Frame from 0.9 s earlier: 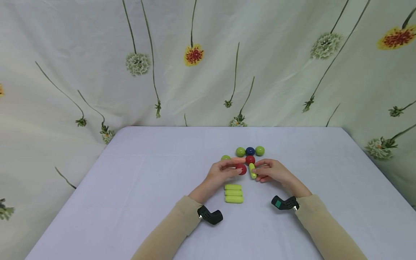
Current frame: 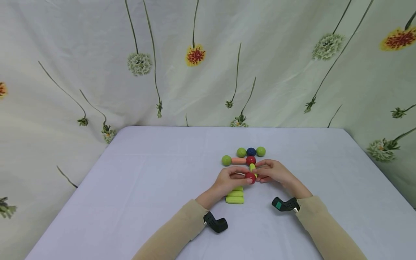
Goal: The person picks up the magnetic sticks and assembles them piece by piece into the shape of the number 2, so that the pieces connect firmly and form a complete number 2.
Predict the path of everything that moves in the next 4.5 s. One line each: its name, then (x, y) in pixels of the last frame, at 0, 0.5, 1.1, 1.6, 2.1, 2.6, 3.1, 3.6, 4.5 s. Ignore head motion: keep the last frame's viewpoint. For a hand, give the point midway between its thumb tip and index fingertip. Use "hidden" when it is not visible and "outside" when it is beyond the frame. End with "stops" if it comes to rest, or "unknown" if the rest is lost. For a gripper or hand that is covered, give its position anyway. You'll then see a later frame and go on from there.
left hand: (241, 176) (243, 179) (243, 180) (243, 181) (244, 181) (244, 181) (243, 180) (235, 175) (231, 186)

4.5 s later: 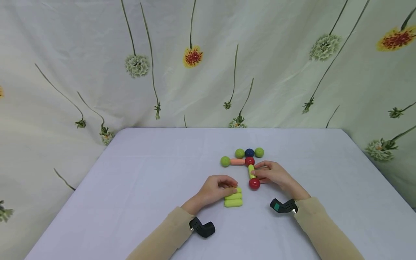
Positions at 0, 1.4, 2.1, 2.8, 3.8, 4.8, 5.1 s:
yellow-green magnetic stick: (233, 191) (235, 190) (236, 181) (240, 183) stops
right hand: (244, 170) (244, 169) (244, 169) (245, 169) (245, 169) (248, 174) (247, 179)

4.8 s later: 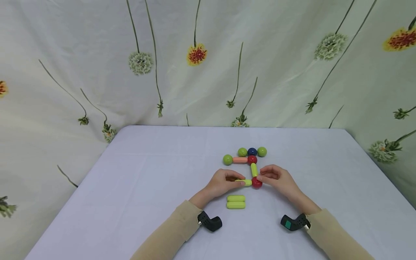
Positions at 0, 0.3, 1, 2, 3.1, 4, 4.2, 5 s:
left hand: (237, 180) (237, 180) (237, 180) (232, 170) (231, 148) (235, 150) (234, 150) (227, 144)

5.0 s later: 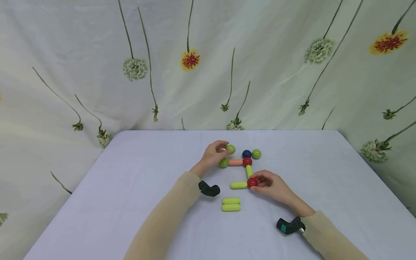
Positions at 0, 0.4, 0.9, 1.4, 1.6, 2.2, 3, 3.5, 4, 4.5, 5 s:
green magnetic ball: (231, 149) (228, 150) (227, 166) (225, 175) (224, 176) (223, 183) (224, 185) stops
left hand: (222, 147) (219, 149) (219, 163) (216, 174) (215, 175) (215, 181) stops

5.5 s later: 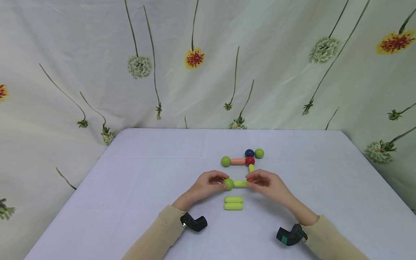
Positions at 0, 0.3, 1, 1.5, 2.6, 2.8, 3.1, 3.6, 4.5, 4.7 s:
yellow-green magnetic stick: (233, 199) (233, 199) (234, 201) (231, 206) (229, 208) (229, 208) (230, 206) (230, 200) stops
yellow-green magnetic stick: (233, 207) (233, 207) (233, 210) (232, 216) (231, 220) stops
right hand: (239, 182) (231, 190) (225, 201) (224, 207) (223, 206) (223, 205) (223, 203) (225, 198) stops

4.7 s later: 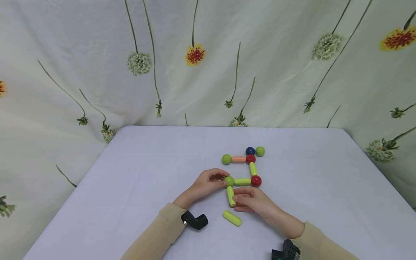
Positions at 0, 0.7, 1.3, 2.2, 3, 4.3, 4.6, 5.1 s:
right hand: (225, 194) (225, 194) (225, 194) (224, 194) (233, 185) (253, 147) (253, 148) (251, 150)

